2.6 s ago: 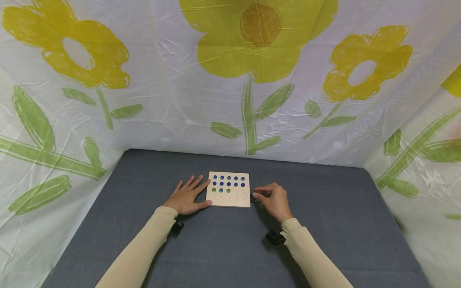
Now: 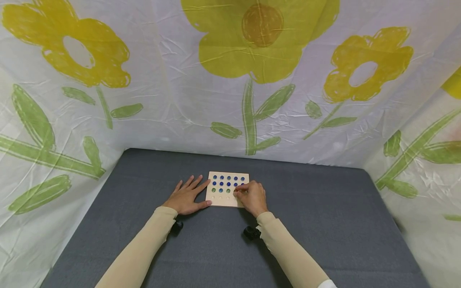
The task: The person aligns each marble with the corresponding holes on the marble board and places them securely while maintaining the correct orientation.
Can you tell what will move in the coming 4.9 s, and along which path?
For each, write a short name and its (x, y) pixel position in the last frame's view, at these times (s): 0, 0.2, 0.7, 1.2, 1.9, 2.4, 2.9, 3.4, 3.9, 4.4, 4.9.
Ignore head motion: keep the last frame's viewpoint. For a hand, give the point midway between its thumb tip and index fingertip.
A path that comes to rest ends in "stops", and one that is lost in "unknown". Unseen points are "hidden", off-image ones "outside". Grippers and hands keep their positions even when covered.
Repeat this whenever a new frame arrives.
right hand: (231, 191) (231, 190) (238, 187) (248, 188) (257, 196) (256, 199) (256, 199) (255, 199) (255, 200) (256, 199) (251, 196)

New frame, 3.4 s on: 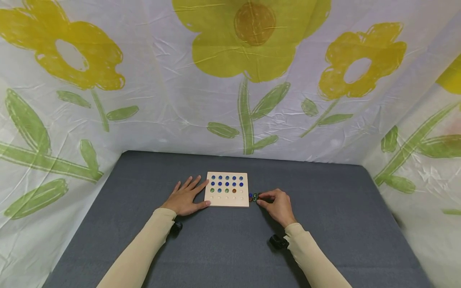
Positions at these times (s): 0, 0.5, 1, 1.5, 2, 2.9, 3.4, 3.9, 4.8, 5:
reddish amber marble: (257, 197) (258, 198) (258, 197) (253, 196) (245, 192) (241, 191) stops
right hand: (254, 198) (254, 199) (254, 198) (249, 195) (242, 192) (238, 190) (236, 191) (236, 191) (238, 191) (242, 191)

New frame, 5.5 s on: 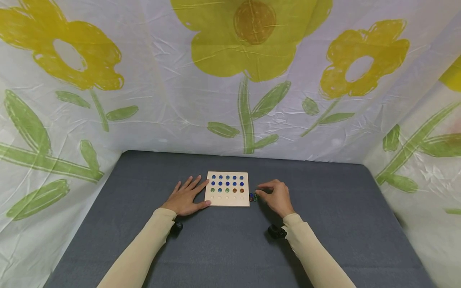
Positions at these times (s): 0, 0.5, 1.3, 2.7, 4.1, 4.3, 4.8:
brown amber marble: hidden (260, 193) (260, 193) (240, 194) (215, 196) stops
right hand: (253, 189) (257, 191) (256, 193) (236, 194) (212, 195) stops

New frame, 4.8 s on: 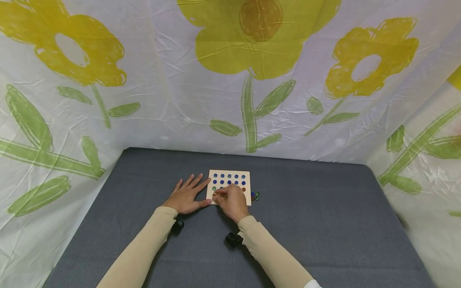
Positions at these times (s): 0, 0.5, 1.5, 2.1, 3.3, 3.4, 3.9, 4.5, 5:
right hand: (210, 194) (209, 194) (209, 194) (216, 193) (239, 191) (241, 191) (250, 191) (253, 197) (252, 198)

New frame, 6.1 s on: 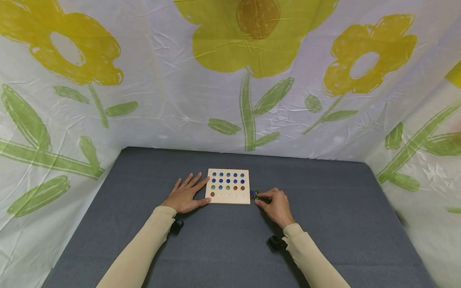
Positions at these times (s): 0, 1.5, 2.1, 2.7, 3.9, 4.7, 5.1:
green glass marble: (256, 197) (238, 196) (226, 195) (221, 194) stops
right hand: (252, 198) (234, 196) (222, 195) (217, 194) (216, 194) (217, 193) (222, 193)

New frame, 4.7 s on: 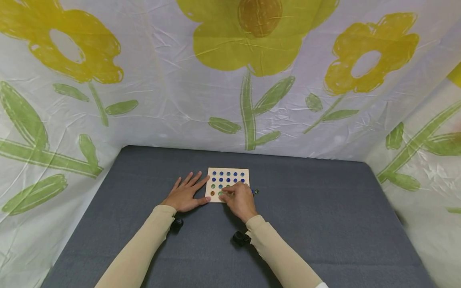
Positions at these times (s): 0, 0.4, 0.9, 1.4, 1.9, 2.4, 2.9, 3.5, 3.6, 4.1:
right hand: (217, 192) (222, 192) (231, 192) (242, 190) (251, 190) stops

